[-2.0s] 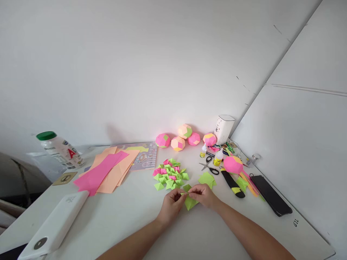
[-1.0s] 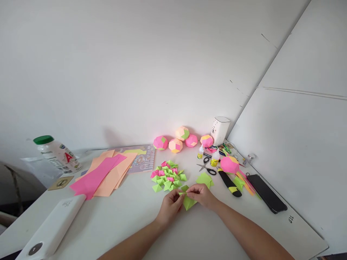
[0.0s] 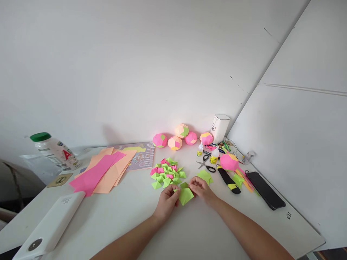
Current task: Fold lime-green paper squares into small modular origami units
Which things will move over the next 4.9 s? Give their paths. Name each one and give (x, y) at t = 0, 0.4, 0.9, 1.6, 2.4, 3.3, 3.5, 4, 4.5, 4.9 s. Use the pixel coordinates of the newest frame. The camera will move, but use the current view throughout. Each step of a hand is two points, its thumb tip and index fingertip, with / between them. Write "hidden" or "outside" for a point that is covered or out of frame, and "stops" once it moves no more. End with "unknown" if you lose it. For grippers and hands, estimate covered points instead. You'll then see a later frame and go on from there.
left hand: (181, 188)/(179, 192) (180, 188)/(178, 193) (178, 182)/(177, 190) (180, 186)/(179, 190) (181, 194)/(183, 185) (183, 192)/(186, 190) (183, 192)/(187, 192) (184, 193)/(187, 191) (185, 193)/(188, 195) (184, 193)/(187, 197)
right hand: (190, 186)/(190, 188) (187, 191)/(189, 194) (186, 188)/(189, 190) (189, 185)/(183, 188) (185, 193)/(186, 190) (186, 191)/(186, 187) stops

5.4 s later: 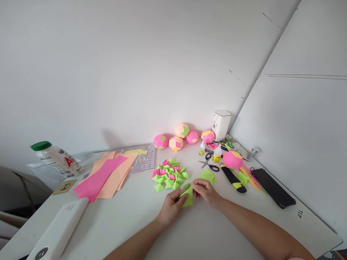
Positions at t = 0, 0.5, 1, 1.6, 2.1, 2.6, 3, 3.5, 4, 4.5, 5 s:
lime-green origami paper square: (188, 196) (189, 196) (188, 196) (188, 197) (189, 199) (189, 199) (190, 203) (187, 199) (186, 198) (187, 196) (187, 195)
left hand: (187, 194)/(190, 198) (188, 192)/(187, 193) (188, 194)/(188, 192) (187, 192)/(187, 194) (188, 193)/(187, 197) (184, 192)/(181, 197) (189, 196)/(187, 201) (185, 193)/(182, 198) (186, 193)/(183, 196) (183, 190)/(181, 194) (183, 188)/(182, 191)
right hand: (193, 185)/(192, 190) (191, 188)/(191, 190) (189, 191)/(188, 191) (189, 191)/(188, 193) (189, 193)/(187, 195) (190, 191)/(189, 194) (190, 197)/(190, 199) (194, 188)/(195, 190) (191, 189)/(193, 191) (194, 186)/(196, 189) (191, 187)/(192, 187)

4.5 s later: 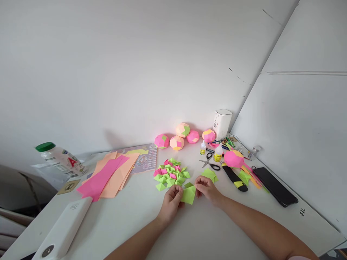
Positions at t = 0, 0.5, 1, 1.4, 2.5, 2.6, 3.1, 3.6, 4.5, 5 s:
left hand: (184, 189)/(182, 193) (184, 187)/(183, 190) (183, 186)/(183, 192) (185, 187)/(186, 189) (185, 186)/(185, 183) (184, 185)/(186, 185) (186, 188)/(188, 185) (189, 193)/(190, 186) stops
right hand: (195, 185)/(197, 187) (192, 186)/(193, 186) (192, 188)/(193, 186) (191, 190)/(192, 188) (193, 187)/(192, 187) (193, 188)/(192, 188) (192, 186)/(191, 183) (192, 188)/(191, 186) (191, 190)/(191, 189) (191, 190)/(190, 189)

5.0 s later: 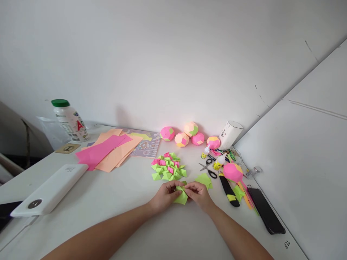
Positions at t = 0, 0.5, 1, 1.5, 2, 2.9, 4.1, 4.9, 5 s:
left hand: (184, 190)/(184, 187) (183, 189)/(184, 187) (182, 187)/(183, 184) (182, 187)/(182, 183) (183, 189)/(184, 185) (184, 190)/(183, 191) stops
right hand: (186, 190)/(185, 189) (185, 191)/(184, 189) (185, 192)/(183, 187) (183, 196)/(182, 186) (184, 193)/(181, 188) (185, 191)/(181, 189) (185, 193)/(184, 197) (184, 192)/(183, 191) (184, 192)/(183, 191)

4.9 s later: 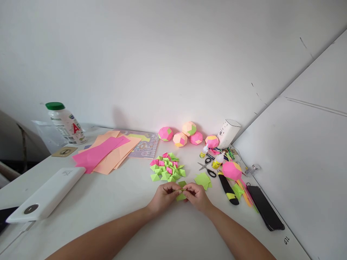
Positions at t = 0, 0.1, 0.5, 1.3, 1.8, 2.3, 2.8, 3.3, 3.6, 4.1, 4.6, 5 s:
left hand: (183, 190)/(182, 193) (182, 190)/(182, 193) (183, 190)/(181, 194) (183, 191)/(170, 198) (185, 192)/(179, 198) (183, 191)/(177, 197) (181, 186)/(175, 192) (182, 187)/(178, 188) (183, 190)/(183, 186) stops
right hand: (183, 192)/(182, 191) (183, 192)/(182, 191) (184, 192)/(183, 193) (185, 193)/(186, 197) (184, 194)/(187, 197) (184, 192)/(187, 196) (185, 188)/(186, 192) (185, 189)/(184, 187) (185, 190)/(183, 185) (185, 190)/(183, 186) stops

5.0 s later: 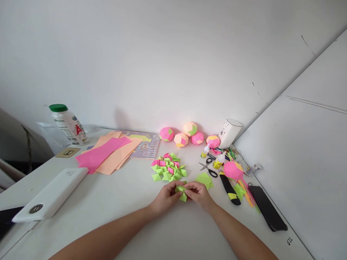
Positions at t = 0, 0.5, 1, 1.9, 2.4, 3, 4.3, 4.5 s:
lime-green origami paper square: (182, 193) (183, 193) (181, 190) (182, 194) (182, 194) (183, 184) stops
left hand: (184, 191)/(185, 186) (184, 190)/(183, 188) (184, 190)/(183, 191) (184, 191)/(185, 194) (184, 193)/(181, 196) (180, 184)/(175, 191) (182, 185)/(177, 195) (183, 186)/(179, 195)
right hand: (185, 190)/(184, 188) (186, 190)/(183, 189) (184, 192)/(183, 190) (184, 192)/(187, 192) (183, 195)/(189, 195) (189, 190)/(190, 194) (189, 190)/(188, 195) (186, 190)/(187, 192)

